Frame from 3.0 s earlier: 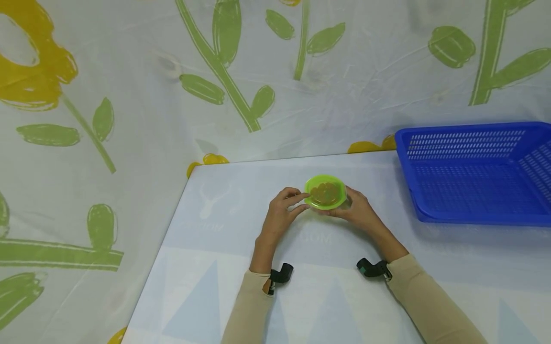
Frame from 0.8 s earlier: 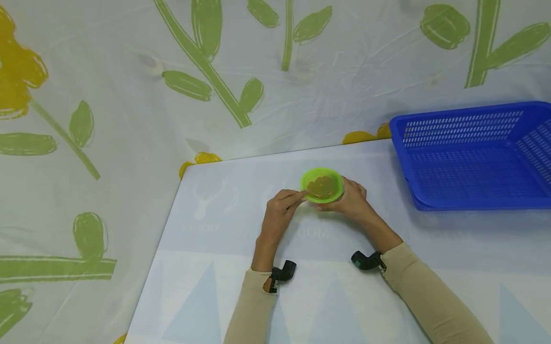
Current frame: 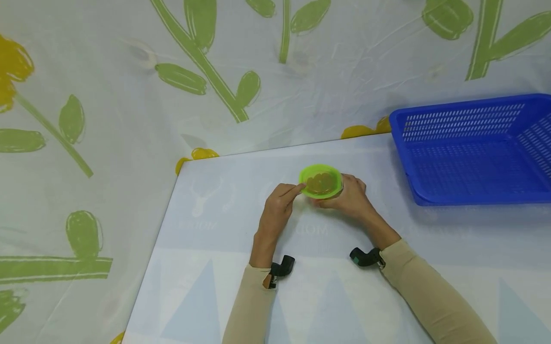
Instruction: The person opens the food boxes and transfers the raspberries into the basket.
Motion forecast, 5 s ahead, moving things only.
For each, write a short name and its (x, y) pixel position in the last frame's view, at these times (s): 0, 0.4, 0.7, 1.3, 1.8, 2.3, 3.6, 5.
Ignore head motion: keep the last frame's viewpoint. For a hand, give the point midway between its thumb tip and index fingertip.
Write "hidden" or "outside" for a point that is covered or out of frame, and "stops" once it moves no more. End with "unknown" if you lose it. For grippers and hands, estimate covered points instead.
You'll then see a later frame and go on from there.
round green plastic lid: (321, 181) (321, 180) (321, 183) (321, 181) (323, 180) hidden (282, 168) (282, 185)

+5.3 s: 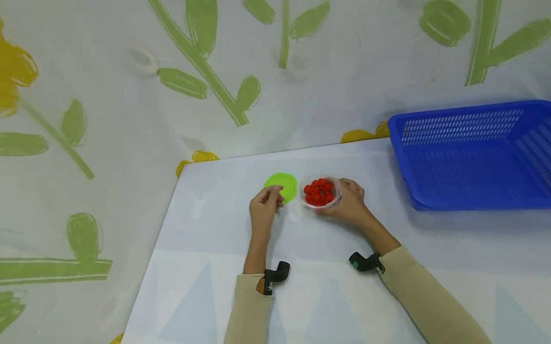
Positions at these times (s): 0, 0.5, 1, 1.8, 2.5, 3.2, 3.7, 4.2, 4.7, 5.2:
red raspberry: hidden hidden hidden hidden hidden (323, 193) (341, 180) (394, 152) (424, 133) (432, 123)
left hand: (279, 188) (295, 186) (298, 186) stops
right hand: (321, 196) (319, 198) (321, 197) (331, 191) (319, 202) (320, 200) (346, 184) (403, 161) (432, 138) (440, 125)

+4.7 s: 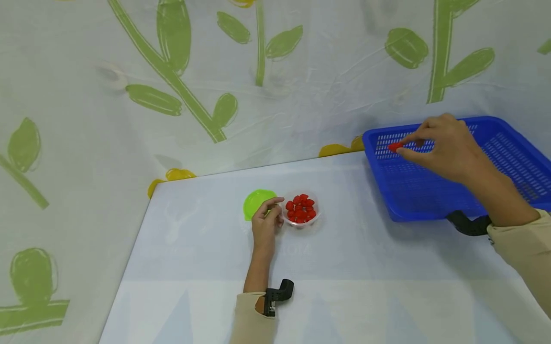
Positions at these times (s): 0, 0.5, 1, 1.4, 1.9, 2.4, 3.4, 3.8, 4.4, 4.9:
red raspberry: (395, 147) (401, 137) (398, 139) (393, 147) (388, 157) (382, 162) stops
right hand: (403, 152) (408, 139) (405, 142) (398, 149) (390, 159) (385, 164) (386, 156) (379, 153) (344, 172) (324, 185)

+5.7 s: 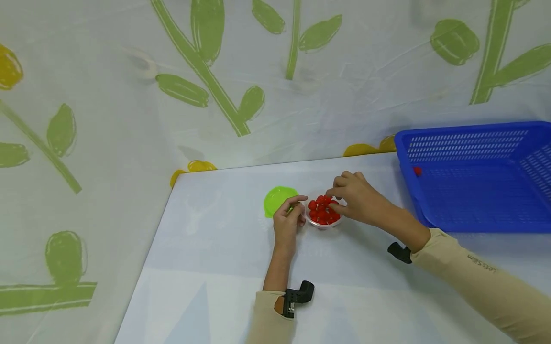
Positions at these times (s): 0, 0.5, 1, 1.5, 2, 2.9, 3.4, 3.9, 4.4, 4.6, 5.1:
red raspberry: hidden hidden (323, 199) (324, 198) (334, 194) (387, 168) (412, 154) (429, 146) (434, 143) (435, 144) (433, 155)
right hand: (328, 205) (323, 204) (322, 200) (324, 201) (336, 198) (391, 175) (415, 161) (433, 153) (439, 148) (438, 150) (438, 157)

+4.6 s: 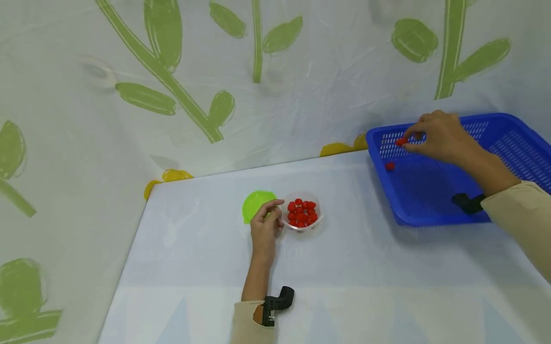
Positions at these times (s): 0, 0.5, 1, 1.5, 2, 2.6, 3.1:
red raspberry: (401, 141) (402, 152) (402, 157) (402, 160) (399, 164) stops
right hand: (405, 146) (407, 154) (406, 159) (405, 162) (403, 166) (400, 162) (393, 157)

